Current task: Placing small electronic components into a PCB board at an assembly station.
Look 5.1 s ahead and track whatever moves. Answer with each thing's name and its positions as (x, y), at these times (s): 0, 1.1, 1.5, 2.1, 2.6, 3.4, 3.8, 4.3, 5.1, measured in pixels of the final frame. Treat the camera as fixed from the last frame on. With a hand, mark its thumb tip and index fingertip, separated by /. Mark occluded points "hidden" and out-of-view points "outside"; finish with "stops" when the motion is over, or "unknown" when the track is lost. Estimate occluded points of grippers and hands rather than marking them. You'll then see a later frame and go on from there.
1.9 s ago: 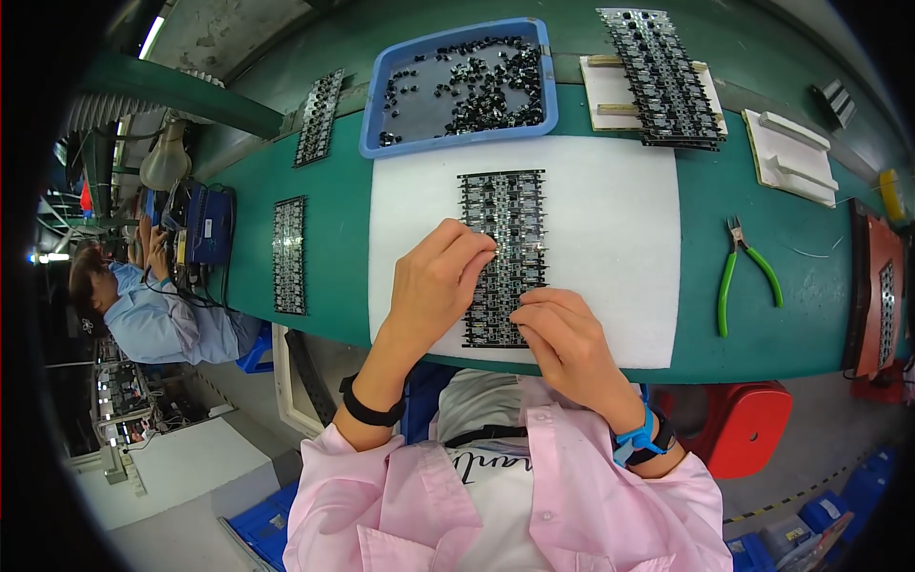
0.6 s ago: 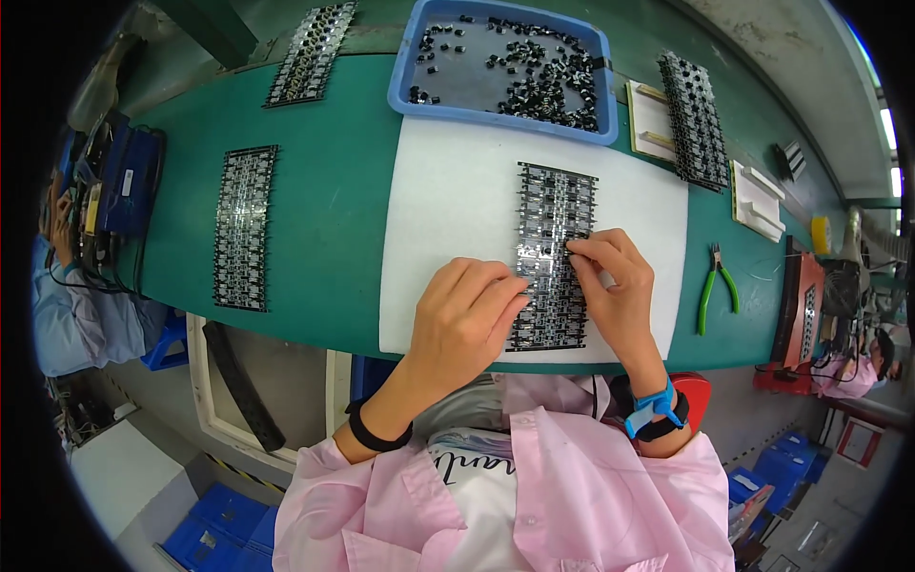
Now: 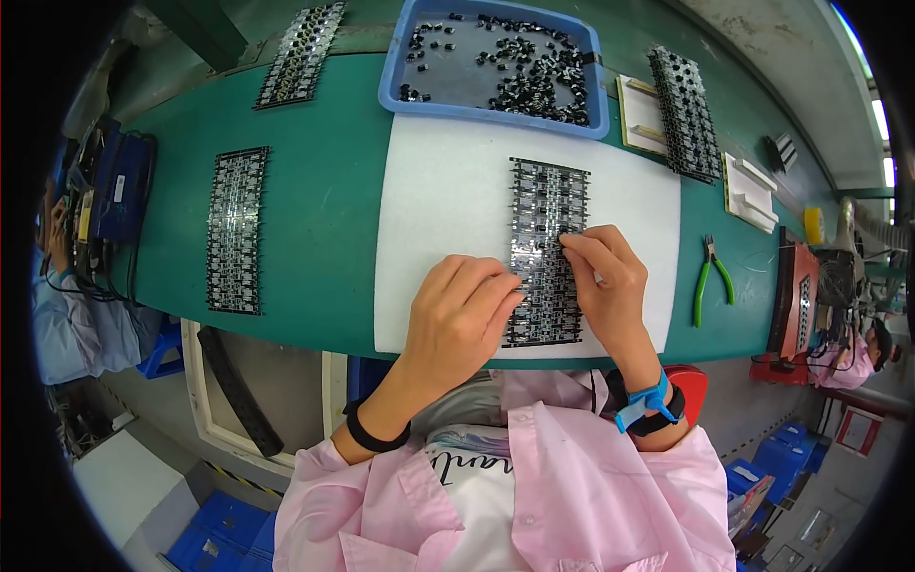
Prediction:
small black capacitor: hidden hidden hidden hidden hidden (526, 32) (599, 237) (562, 258) (562, 260)
small black capacitor: hidden hidden hidden hidden hidden hidden (513, 91) (483, 276) (473, 277)
left hand: (513, 295)/(514, 283) (508, 295)/(507, 285) (398, 306)/(401, 287) (495, 101)/(494, 79) (487, 55)/(484, 56) (489, 49)/(494, 45) (503, 88)/(508, 87) (477, 283)/(485, 273) (470, 280)/(472, 273)
right hand: (573, 250)/(567, 239) (569, 249)/(567, 237) (617, 239)/(616, 226) (546, 99)/(540, 86) (503, 60)/(510, 54) (539, 39)/(532, 38) (614, 221)/(605, 215) (569, 265)/(566, 254) (569, 267)/(569, 256)

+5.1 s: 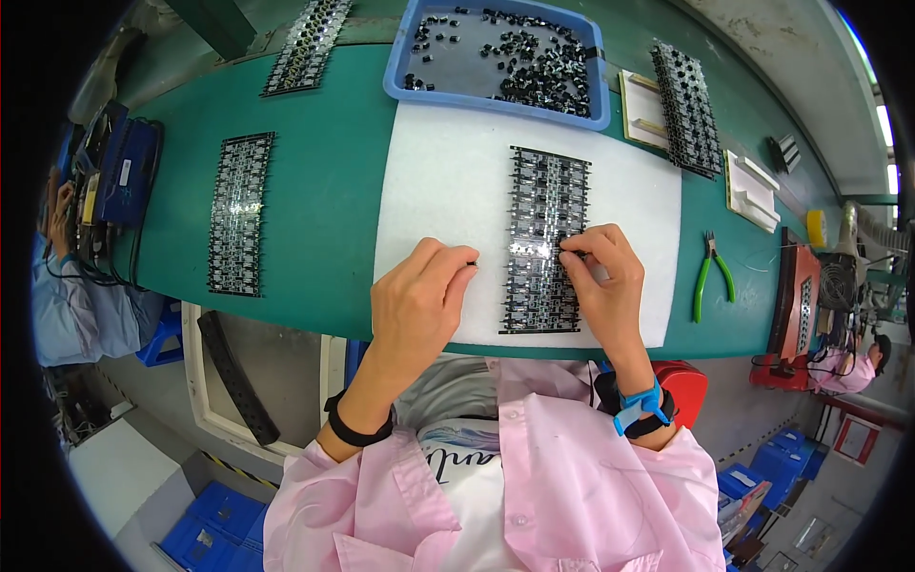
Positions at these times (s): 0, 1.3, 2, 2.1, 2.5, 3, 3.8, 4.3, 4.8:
small black capacitor: (473, 263) (467, 262) (517, 251) (517, 250) (518, 247) hidden hidden hidden hidden
small black capacitor: hidden hidden hidden hidden hidden hidden (507, 44) (501, 212) (529, 267)
small black capacitor: hidden hidden hidden hidden hidden hidden hidden (569, 50) (624, 286)
left hand: (470, 267)/(472, 260) (463, 268)/(460, 264) (506, 250)/(511, 244) (507, 251)/(512, 245) (510, 251)/(516, 242) (434, 147)/(445, 133) (501, 54)/(499, 49) (504, 217)/(508, 206) (515, 271)/(533, 260)
right hand: (569, 257)/(569, 245) (566, 256)/(562, 243) (584, 282)/(581, 273) (583, 283)/(580, 275) (577, 283)/(578, 275) (638, 271)/(637, 263) (528, 66)/(529, 59) (572, 54)/(572, 59) (614, 298)/(600, 288)

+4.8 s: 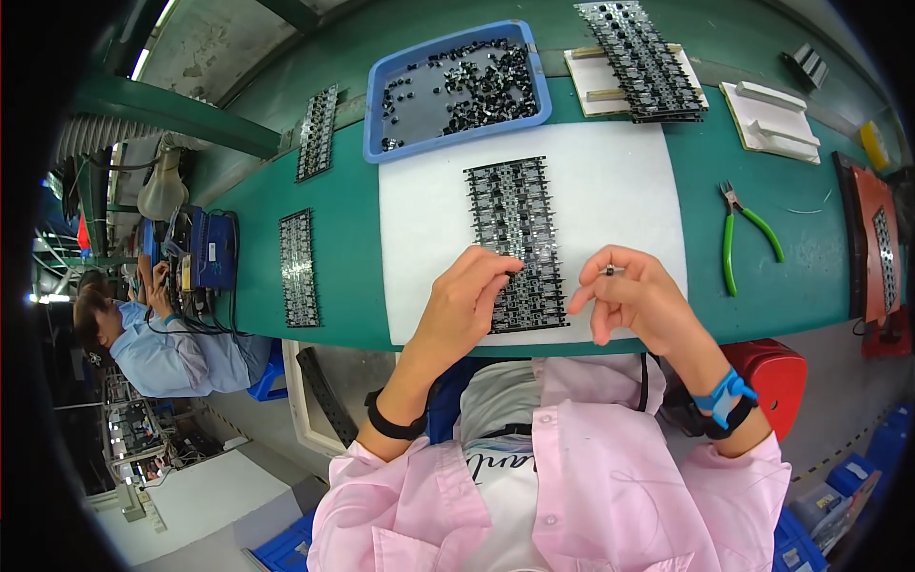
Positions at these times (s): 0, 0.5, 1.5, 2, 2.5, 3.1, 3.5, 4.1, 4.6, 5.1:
small black capacitor: (513, 272) (504, 277) (504, 282) (502, 278) (501, 278) (507, 275) (496, 284) hidden hidden hidden
small black capacitor: (610, 270) (608, 267) (560, 291) (561, 293) (563, 290) (564, 286) (585, 273) (561, 266) (547, 268) (545, 266)
left hand: (502, 277)/(514, 264) (486, 284)/(505, 270) (496, 290)/(506, 274) (495, 288)/(501, 271) (496, 284)/(497, 273) (499, 279)/(501, 270) (491, 289)/(491, 278) (516, 282)/(510, 269) (510, 288)/(502, 274) (511, 290)/(504, 277)
right hand: (599, 285)/(585, 277) (608, 265)/(582, 247) (579, 277)/(570, 275) (575, 280)/(568, 277) unknown

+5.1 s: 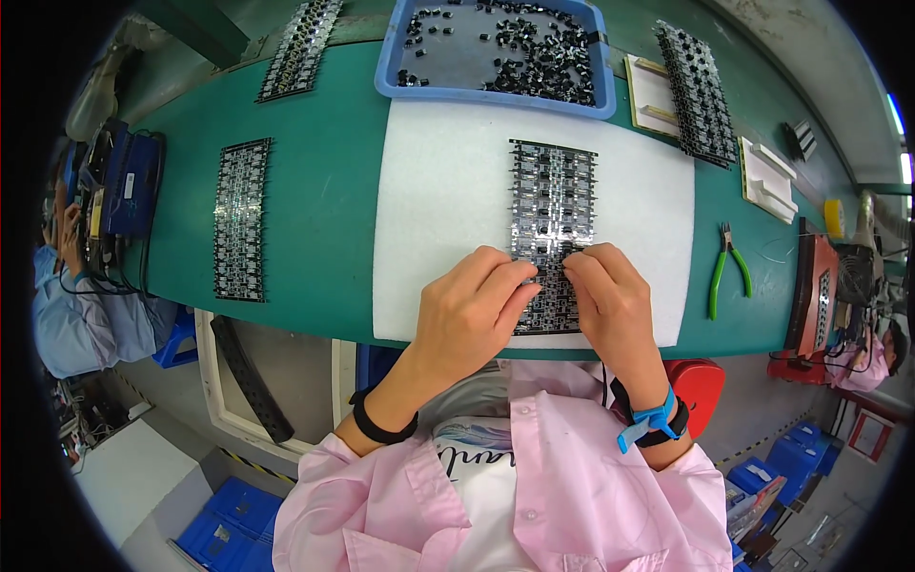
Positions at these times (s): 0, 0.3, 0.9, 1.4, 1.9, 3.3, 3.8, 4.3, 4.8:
small black capacitor: hidden hidden hidden hidden (523, 34) (470, 269) (473, 266) (463, 265) (453, 266)
small black capacitor: hidden hidden hidden hidden hidden (546, 39) (580, 25) (631, 309) (591, 300)
left hand: (529, 285)/(530, 271) (522, 286)/(525, 269) (497, 71)/(495, 61) (499, 30)/(491, 25) (516, 36)/(507, 39) (460, 280)/(473, 268) (473, 277)/(468, 264) (457, 271)/(454, 266) (449, 274)/(448, 267)
right hand: (579, 273)/(574, 262) (582, 272)/(572, 253) (548, 72)/(542, 50) (535, 41)/(546, 41) (542, 38)/(547, 36) (552, 34)/(543, 37) (596, 24)/(580, 20) (632, 305)/(623, 299) (602, 302)/(592, 293)

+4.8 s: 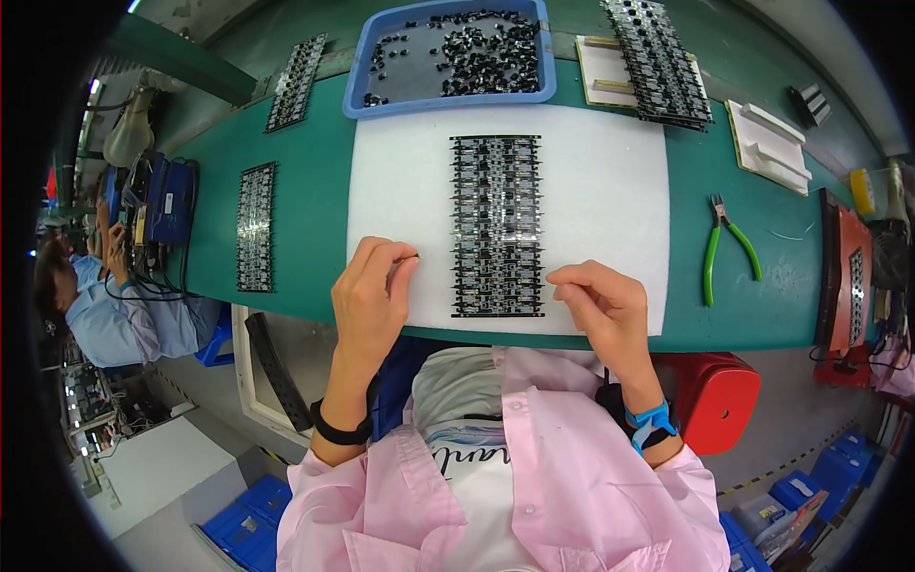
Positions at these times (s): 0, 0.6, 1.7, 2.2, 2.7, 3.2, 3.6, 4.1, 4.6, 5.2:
small black capacitor: (417, 256) (469, 272) (486, 267) hidden hidden hidden hidden hidden hidden hidden
small black capacitor: (553, 285) (559, 282) (554, 280) (545, 278) (523, 266) (520, 268) hidden hidden hidden hidden
left hand: (415, 264)/(412, 257) (461, 278)/(464, 269) (476, 270)/(480, 261) (459, 272)/(459, 262) (465, 270)/(464, 263) unknown
right hand: (566, 286)/(553, 277) (572, 284)/(562, 273) (563, 284)/(559, 274) (550, 285)/(543, 271) (535, 275)/(528, 262) (535, 271)/(528, 261) (525, 276)/(525, 268) (490, 86)/(491, 78) (457, 52)/(463, 44) (466, 33)/(461, 30)

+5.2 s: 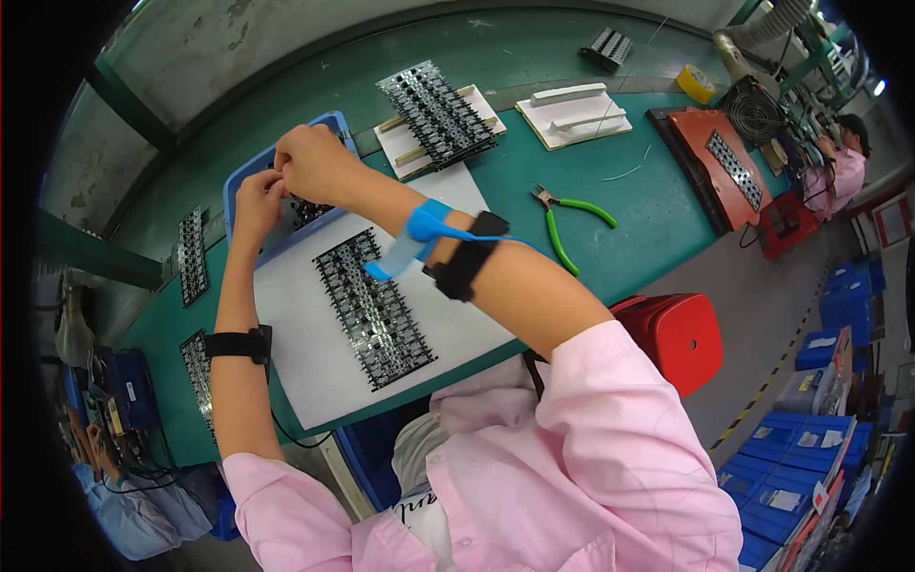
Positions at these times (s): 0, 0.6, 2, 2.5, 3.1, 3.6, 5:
small black capacitor: (282, 170) (417, 341) (419, 346) (418, 346) (416, 348) hidden hidden
small black capacitor: (280, 182) (311, 340) (353, 363) (353, 364) (349, 362) (391, 360) hidden
left hand: (280, 185)/(286, 185) (305, 347)/(312, 331) (349, 368)/(345, 366) (350, 369)/(344, 368) (353, 368)/(346, 367) (386, 366)/(382, 359) (317, 201)/(312, 186)
right hand: (290, 175)/(286, 174) (429, 343)/(419, 342) (429, 350)/(418, 340) (430, 344)/(418, 340) (427, 345)/(414, 341) (425, 344)/(411, 342) (332, 179)/(331, 172)

